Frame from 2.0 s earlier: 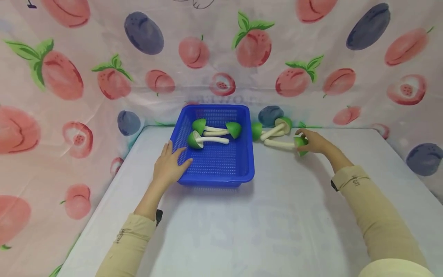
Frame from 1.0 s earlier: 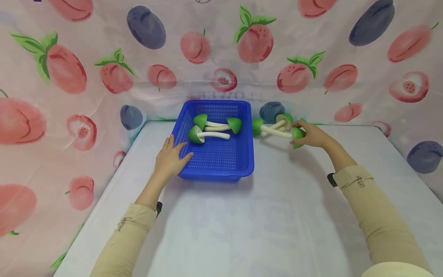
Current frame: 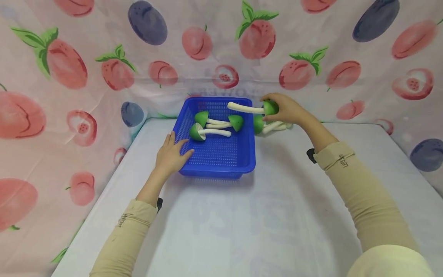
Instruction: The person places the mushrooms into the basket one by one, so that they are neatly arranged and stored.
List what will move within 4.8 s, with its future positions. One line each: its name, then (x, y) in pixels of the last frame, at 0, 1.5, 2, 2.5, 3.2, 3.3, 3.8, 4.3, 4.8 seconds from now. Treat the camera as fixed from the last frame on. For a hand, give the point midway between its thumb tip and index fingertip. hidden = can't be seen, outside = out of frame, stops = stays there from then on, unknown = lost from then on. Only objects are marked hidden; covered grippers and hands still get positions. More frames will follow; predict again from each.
green-capped toy mushroom with white stem: (256, 109) (223, 131) (221, 137) (221, 140) (221, 138) stops
right hand: (263, 111) (230, 130) (229, 137) (229, 139) (228, 135) (228, 134) (228, 136) (229, 135) (227, 127)

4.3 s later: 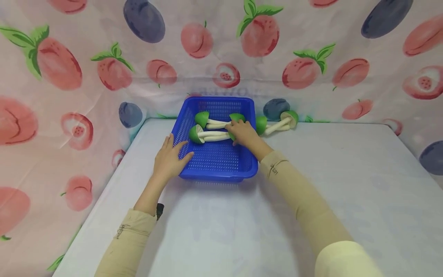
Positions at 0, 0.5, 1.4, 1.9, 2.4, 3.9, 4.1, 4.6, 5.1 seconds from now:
green-capped toy mushroom with white stem: (282, 122) (282, 122) (282, 122) (282, 122) (283, 123) (296, 116) (294, 110) (279, 101) (260, 95)
right hand: (230, 136) (228, 128) (267, 117) (278, 124) (274, 130) (292, 117) (292, 112) (280, 110) (261, 106)

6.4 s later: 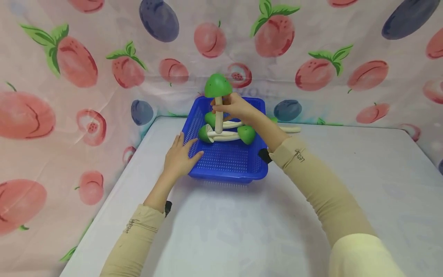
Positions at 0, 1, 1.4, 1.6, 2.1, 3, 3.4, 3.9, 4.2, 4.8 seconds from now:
green-capped toy mushroom with white stem: (219, 101) (215, 138) (213, 143) (212, 148) (214, 148) (215, 148) stops
right hand: (214, 106) (217, 141) (214, 146) (213, 149) (214, 149) (220, 149) (221, 149) (218, 142) (215, 130) (217, 120)

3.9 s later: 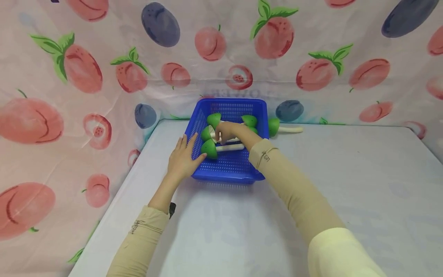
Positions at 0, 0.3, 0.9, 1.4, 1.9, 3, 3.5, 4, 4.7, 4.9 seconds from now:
right hand: (220, 143) (217, 132) (218, 122) (240, 125) (266, 121) (284, 118) (275, 122) (270, 125) (271, 130) (272, 130)

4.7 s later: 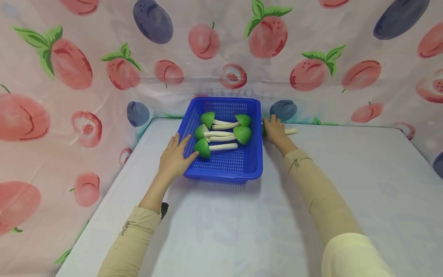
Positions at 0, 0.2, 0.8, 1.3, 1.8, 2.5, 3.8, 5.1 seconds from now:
green-capped toy mushroom with white stem: (276, 130) (276, 131) (281, 129) (281, 121) (279, 115) (268, 116) (235, 142) (234, 149)
right hand: (265, 129) (266, 129) (271, 126) (274, 119) (273, 113) (264, 113) (246, 140) (240, 148)

